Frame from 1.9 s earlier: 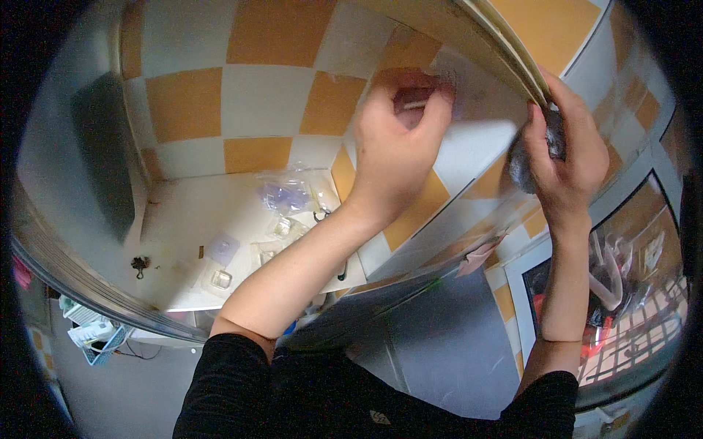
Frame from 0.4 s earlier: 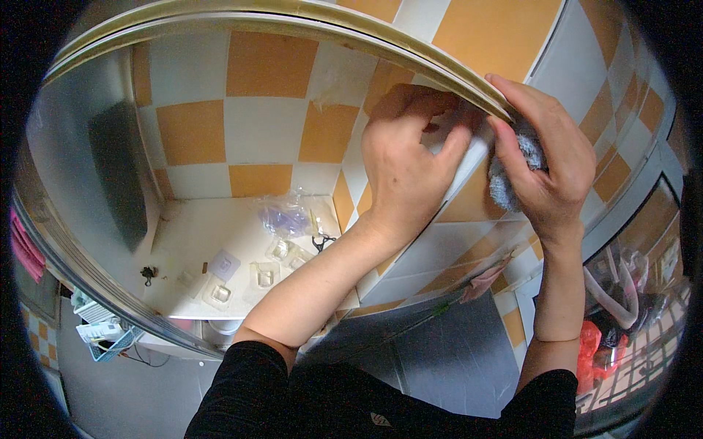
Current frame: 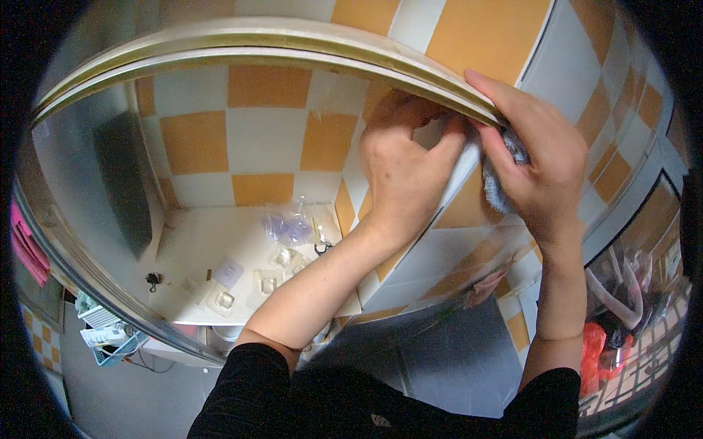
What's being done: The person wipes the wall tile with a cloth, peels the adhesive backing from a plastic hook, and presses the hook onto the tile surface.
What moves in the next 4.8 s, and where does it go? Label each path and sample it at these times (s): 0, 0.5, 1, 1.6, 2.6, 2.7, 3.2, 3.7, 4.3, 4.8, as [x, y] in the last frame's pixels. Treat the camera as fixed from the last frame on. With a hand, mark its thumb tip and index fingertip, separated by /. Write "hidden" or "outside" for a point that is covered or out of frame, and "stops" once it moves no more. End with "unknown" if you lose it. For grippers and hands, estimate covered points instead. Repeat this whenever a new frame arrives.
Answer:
light blue cloth: [502, 173] [494, 175] [493, 178] [498, 185] [520, 185] [521, 185] [515, 189] [522, 189] [531, 184] [548, 177]
clear plastic adhesive hook: [448, 127] [437, 133] [447, 127] [439, 129] [448, 122] [448, 121] [441, 126] [431, 123] [434, 118] [438, 111]
cream shelf board with gold edge: [280, 46] [250, 51] [239, 46] [231, 52] [238, 39] [236, 35] [225, 50] [256, 52] [257, 49] [266, 38]
left hand: [458, 120]/[447, 104] [459, 121]/[449, 100] [464, 122]/[454, 101] [461, 122]/[451, 99] [464, 119]/[456, 96] [464, 118]/[453, 96] [459, 125]/[445, 97] [457, 118]/[446, 96] [461, 117]/[449, 94] [464, 114]/[451, 86]
right hand: [491, 128]/[478, 83] [494, 126]/[478, 76] [495, 122]/[487, 75] [495, 124]/[488, 76] [501, 121]/[478, 65] [498, 119]/[478, 65] [495, 125]/[472, 67] [498, 127]/[467, 74] [499, 124]/[469, 69] [509, 122]/[467, 68]

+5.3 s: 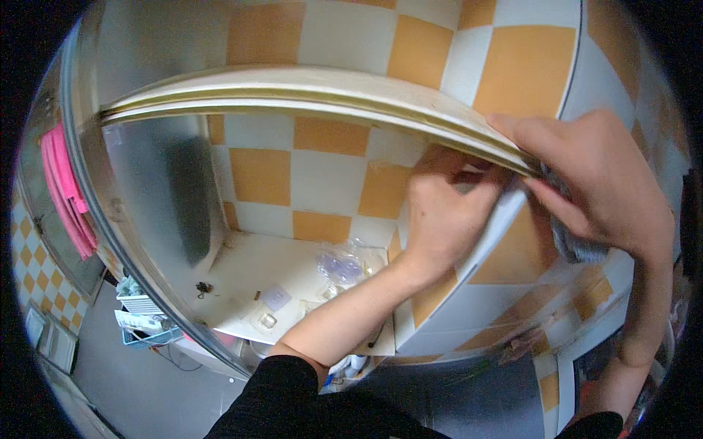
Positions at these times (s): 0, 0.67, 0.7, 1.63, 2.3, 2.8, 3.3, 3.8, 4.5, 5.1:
light blue cloth: [573, 237] [557, 242] [554, 242] [582, 259] [583, 254] [530, 260] [521, 271] [521, 240] [520, 218] [533, 209]
clear plastic adhesive hook: [475, 173] [492, 183] [493, 184] [507, 175] [503, 180] [513, 180] [527, 192] [508, 169] [509, 175] hidden
cream shelf board with gold edge: [319, 93] [319, 101] [323, 101] [346, 90] [346, 90] [346, 90] [347, 84] [340, 62] [329, 74] [343, 57]
left hand: [504, 170]/[495, 150] [491, 196]/[492, 175] [491, 197]/[493, 173] [480, 209]/[493, 181] [479, 227]/[488, 182] [481, 223]/[487, 191] [468, 171]/[484, 136] [464, 115]/[459, 99] [466, 120]/[455, 115] [472, 113]/[460, 109]
right hand: [541, 179]/[500, 128] [519, 198]/[498, 100] [515, 199]/[498, 96] [498, 229]/[503, 200] [496, 233]/[502, 203] [528, 223]/[520, 207] [509, 224]/[519, 199] [506, 211]/[513, 185] [506, 202]/[525, 181] [517, 180]/[526, 181]

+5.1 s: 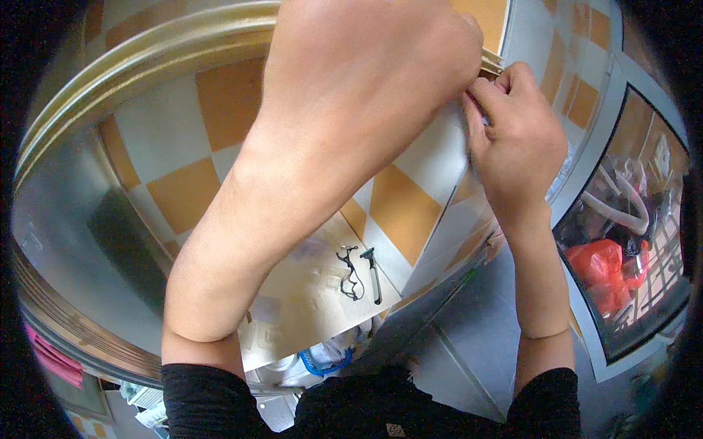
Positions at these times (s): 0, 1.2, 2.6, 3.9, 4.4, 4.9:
light blue cloth: [487, 121] hidden [496, 124] [502, 113] [506, 124] [512, 122]
cream shelf board with gold edge: [242, 31] [235, 32] [238, 74] [261, 49] [268, 47] [273, 65]
left hand: [427, 48]/[418, 47] [424, 44]/[413, 41] [416, 73]/[406, 61] [453, 151]/[444, 100] [465, 139]/[445, 97] [463, 143]/[444, 96]
right hand: [463, 99]/[473, 98] [478, 102]/[473, 90] [472, 101]/[501, 98] [472, 84]/[504, 81] [476, 97]/[497, 89] [476, 123]/[471, 94]

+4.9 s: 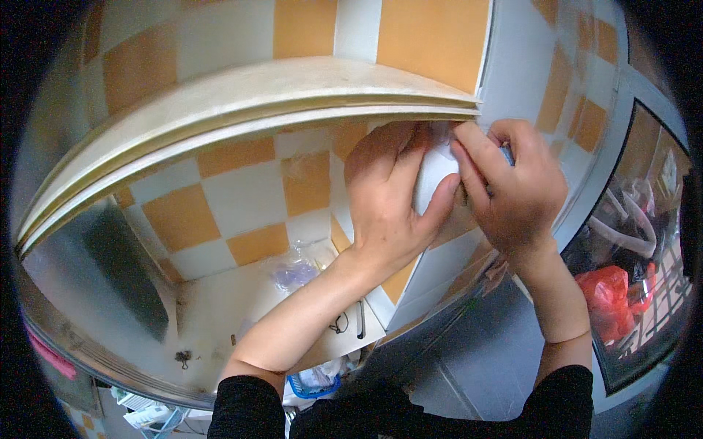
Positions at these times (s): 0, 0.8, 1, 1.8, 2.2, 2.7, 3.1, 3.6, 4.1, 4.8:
light blue cloth: [504, 157] [490, 177] [490, 177] [491, 180] [490, 176] [493, 180] [485, 184] [491, 180] [490, 185] [479, 207]
clear plastic adhesive hook: [440, 138] [444, 137] [444, 139] [456, 127] [451, 139] [444, 130] [446, 129] [445, 139] [434, 163] [427, 183]
cream shelf board with gold edge: [247, 101] [247, 101] [247, 101] [252, 64] [249, 101] [252, 58] [259, 62] [242, 93] [242, 133] [218, 155]
left hand: [450, 181]/[429, 130] [448, 190]/[417, 124] [447, 192]/[427, 135] [459, 180]/[442, 129] [441, 172]/[434, 145] [437, 160]/[435, 132] [440, 155]/[437, 129] [430, 153]/[432, 133] [418, 171]/[420, 157] [423, 195]/[411, 172]
right hand: [464, 159]/[457, 127] [463, 154]/[460, 130] [460, 154]/[456, 132] [473, 112]/[473, 71] [473, 128]/[467, 85] [482, 109]/[476, 71] [473, 112]/[469, 71] [470, 128]/[464, 80] [460, 151]/[458, 97] [444, 176]/[463, 121]

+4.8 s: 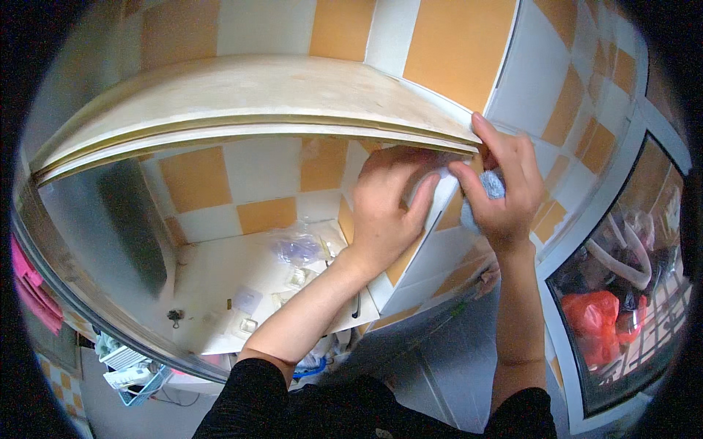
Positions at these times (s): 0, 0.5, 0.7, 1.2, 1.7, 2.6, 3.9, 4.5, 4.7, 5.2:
light blue cloth: [483, 195] [442, 335] [414, 359] [388, 377] [423, 431] [439, 432] [396, 417] [381, 398] [402, 403] outside
clear plastic adhesive hook: [438, 166] [439, 153] [439, 153] [439, 153] [425, 157] [402, 160] [360, 405] [300, 413] [298, 412] [321, 418]
cream shelf board with gold edge: [258, 108] [267, 91] [267, 91] [267, 91] [267, 91] [267, 91] hidden hidden hidden hidden
left hand: [433, 180]/[424, 157] [405, 331]/[410, 296] [411, 381]/[413, 327] [369, 347]/[370, 333] [408, 134]/[399, 119] [389, 137]/[382, 130] [344, 396]/[349, 392] [292, 409]/[292, 402] [285, 409]/[291, 398] [305, 401]/[321, 403]
right hand: [454, 165]/[476, 116] [476, 292]/[476, 286] [437, 319]/[431, 316] [403, 361]/[397, 345] [437, 407]/[427, 417] [453, 405]/[445, 415] [375, 398]/[379, 389] [393, 354]/[399, 357] [397, 371]/[401, 369] [356, 415]/[348, 397]

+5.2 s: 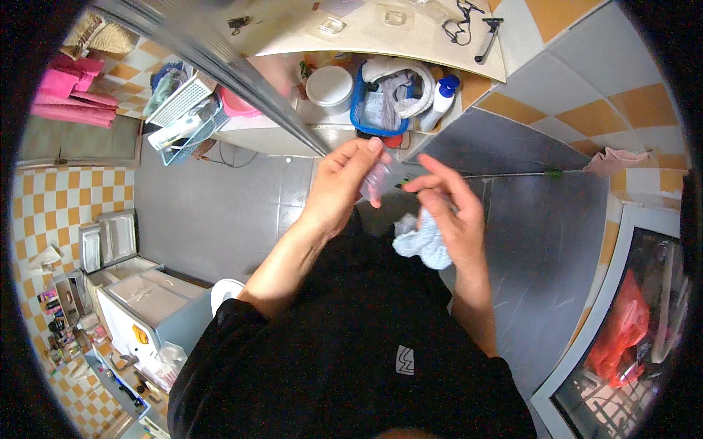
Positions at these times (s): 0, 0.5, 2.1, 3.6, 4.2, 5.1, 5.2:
light blue cloth: [424, 241] [420, 256] [382, 195] [442, 184] [441, 178] [405, 169] [402, 164]
clear plastic adhesive hook: [377, 176] [403, 198] [346, 189] [387, 191] [386, 140] [383, 138] [380, 140]
left hand: [369, 141]/[386, 156] [390, 178]/[403, 186] [320, 176]/[331, 193] [366, 162]/[385, 181] [358, 99]/[380, 124] [376, 134]/[369, 123] [379, 145]/[371, 136]
right hand: [420, 193]/[422, 166] [424, 200]/[415, 194] [351, 179]/[341, 182] [400, 168]/[397, 195] [416, 126]/[409, 150] [392, 122]/[387, 110] [386, 128]/[386, 106]

